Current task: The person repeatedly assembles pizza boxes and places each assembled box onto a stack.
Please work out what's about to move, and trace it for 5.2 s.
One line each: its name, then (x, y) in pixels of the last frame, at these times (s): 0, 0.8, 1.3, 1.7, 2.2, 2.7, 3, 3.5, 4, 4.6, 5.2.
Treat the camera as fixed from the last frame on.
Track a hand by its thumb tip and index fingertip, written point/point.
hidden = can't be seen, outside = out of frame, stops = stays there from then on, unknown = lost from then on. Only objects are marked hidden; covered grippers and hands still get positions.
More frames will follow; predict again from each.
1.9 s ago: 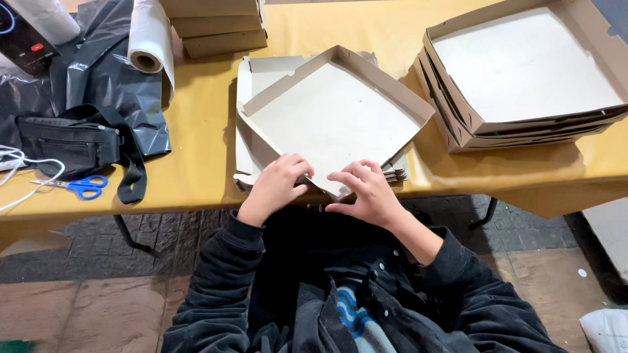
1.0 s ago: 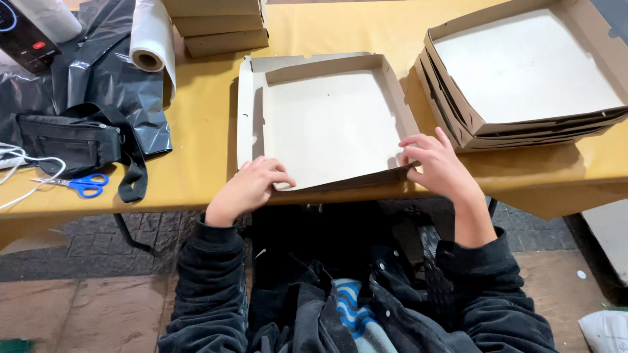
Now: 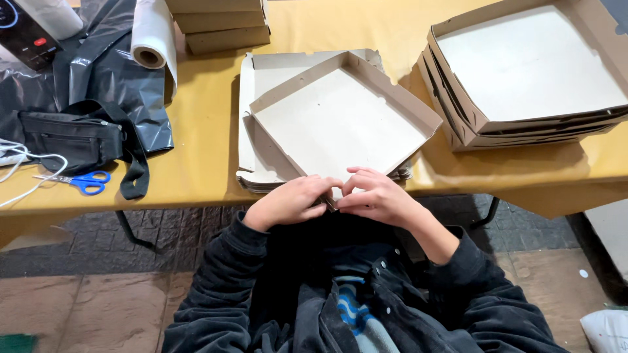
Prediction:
brown cardboard pizza box with white inside: (342, 127) (343, 124) (336, 121) (321, 113) (317, 118) (318, 129) (313, 123) (351, 90) (471, 70) (522, 53) (534, 61)
left hand: (326, 209)/(340, 193) (334, 213)/(327, 203) (317, 204)/(312, 193) (286, 180)/(281, 178) (289, 184)/(286, 186) (269, 163)/(260, 158) (248, 136)/(222, 121) (282, 133)/(263, 105) (394, 111)/(376, 75) (458, 66)/(440, 41) (466, 72)/(448, 56)
right hand: (339, 210)/(336, 207) (329, 202)/(334, 192) (345, 193)/(345, 179) (389, 152)/(397, 127) (403, 151)/(415, 117) (405, 163)/(405, 152) (397, 156)/(401, 148) (455, 140)/(462, 133) (577, 116)/(586, 108) outside outside

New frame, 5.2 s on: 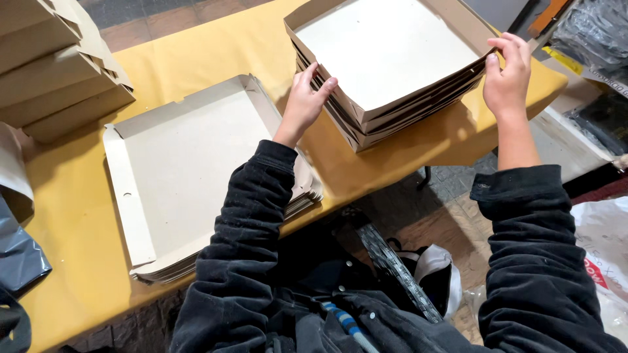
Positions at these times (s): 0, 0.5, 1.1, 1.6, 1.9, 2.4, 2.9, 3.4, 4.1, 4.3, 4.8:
brown cardboard pizza box with white inside: (391, 47) (376, 49) stops
left hand: (334, 78)/(316, 62) (319, 92)/(304, 74) (271, 169)/(270, 146) (230, 243)/(227, 214) (223, 237)/(224, 223) (220, 236)/(220, 222) (216, 223)/(221, 214) (212, 224)/(216, 221) (238, 228)/(245, 221) (247, 222)/(258, 215) (289, 214)/(276, 204)
right hand: (496, 55)/(487, 43) (469, 56)/(470, 36) (355, 97)/(354, 84) (301, 166)/(291, 151) (287, 160)/(280, 148) (303, 156)/(296, 150) (306, 158)/(294, 152) (302, 187)/(299, 177) (312, 180)/(304, 173) (310, 179)/(306, 173) (310, 182)/(305, 180)

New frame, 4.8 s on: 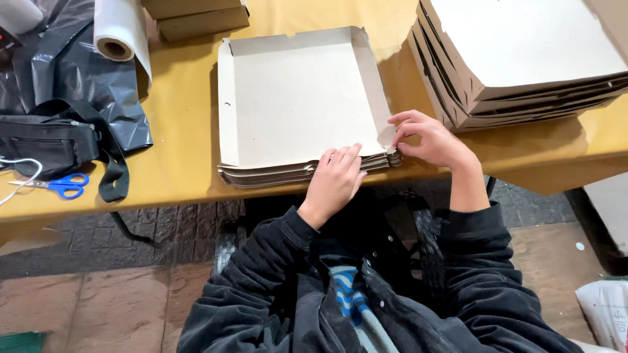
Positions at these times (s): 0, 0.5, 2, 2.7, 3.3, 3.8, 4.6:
left hand: (365, 173)/(356, 159) (363, 155)/(355, 156) (354, 152)/(358, 148) (360, 147)/(362, 146) (359, 145)/(360, 144) (358, 146)/(355, 148) (342, 149)/(340, 149)
right hand: (397, 149)/(393, 145) (388, 150)/(385, 144) (386, 148)/(382, 145) (378, 151)/(375, 148) (371, 149)/(371, 147) (373, 146)/(377, 143) (379, 145)/(379, 142)

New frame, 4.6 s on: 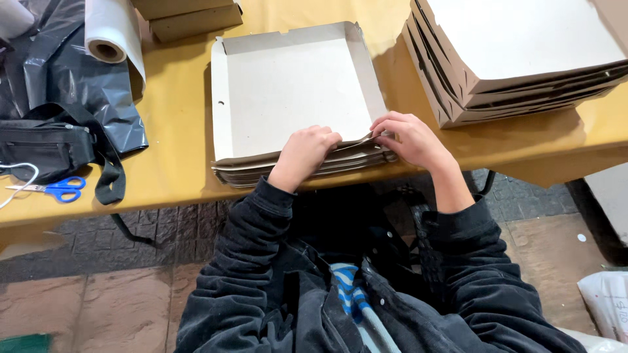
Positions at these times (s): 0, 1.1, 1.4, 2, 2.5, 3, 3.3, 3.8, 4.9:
brown cardboard pizza box with white inside: (294, 94) (294, 96) (296, 94) (296, 95) (297, 97) (297, 97) (297, 95) (295, 94) (304, 103)
left hand: (336, 146)/(334, 145) (353, 144)/(351, 144) (353, 137)/(350, 137) (356, 137)/(355, 136) (357, 141)/(355, 140) (347, 142)/(344, 142) (289, 159)/(288, 155) (228, 159)/(234, 154) (316, 188)/(316, 180)
right hand: (373, 141)/(373, 137) (382, 152)/(380, 145) (396, 144)/(393, 132) (386, 121)/(389, 122) (371, 131)/(379, 132) (375, 129)/(382, 128) (377, 130)/(383, 129) (370, 144)/(379, 134) (370, 139)/(368, 125)

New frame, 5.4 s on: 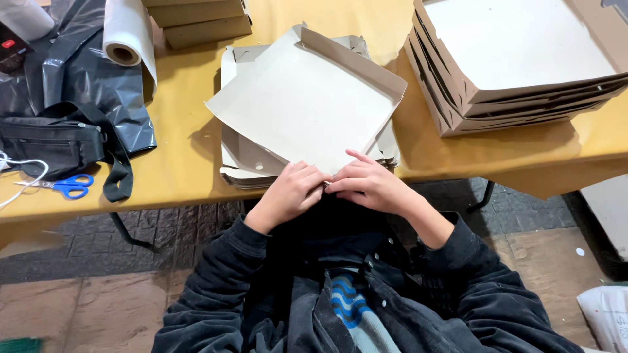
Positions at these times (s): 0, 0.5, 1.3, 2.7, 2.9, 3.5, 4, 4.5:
brown cardboard pizza box with white inside: (309, 108) (310, 105) (322, 113) (331, 96) (332, 94) (330, 103) (334, 108) (335, 105)
left hand: (327, 188)/(331, 181) (321, 192)/(326, 181) (254, 166)/(258, 166) (331, 188)/(339, 171) (330, 188)/(337, 168) (297, 168)/(298, 156) (295, 185)/(300, 177) (311, 199)/(337, 193)
right hand: (336, 193)/(329, 190) (327, 183)/(326, 179) (368, 179)/(370, 173) (334, 175)/(330, 172) (330, 174)/(328, 169) (354, 176)/(360, 175) (408, 159)/(407, 157) (385, 163)/(381, 148)

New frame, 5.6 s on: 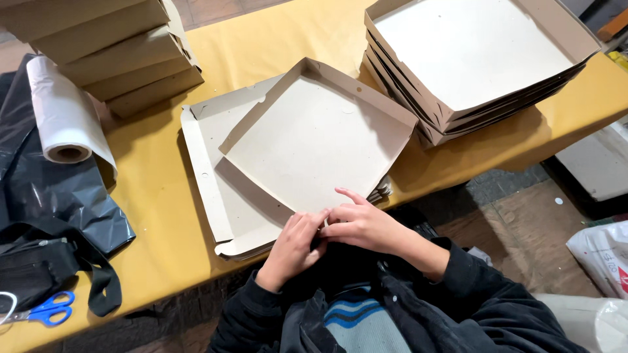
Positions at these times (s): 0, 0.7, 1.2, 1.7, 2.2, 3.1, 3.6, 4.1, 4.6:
brown cardboard pizza box with white inside: (317, 142) (321, 149) (321, 145) (315, 146) (287, 163) (322, 133) (401, 83) (463, 32) (475, 34)
left hand: (326, 240)/(330, 211) (327, 233)/(329, 222) (335, 242)/(337, 213) (327, 238)/(324, 230) (287, 261)/(287, 256) (293, 256)/(279, 258) (365, 197)/(360, 196) (432, 121)/(431, 114) (454, 114)/(457, 99)
right hand: (324, 238)/(320, 233) (338, 243)/(332, 241) (334, 232)/(328, 229) (340, 223)/(337, 212) (366, 177)/(369, 160) (438, 157)/(448, 149) (508, 116)/(519, 105) (569, 61)/(579, 47) (585, 54)/(584, 39)

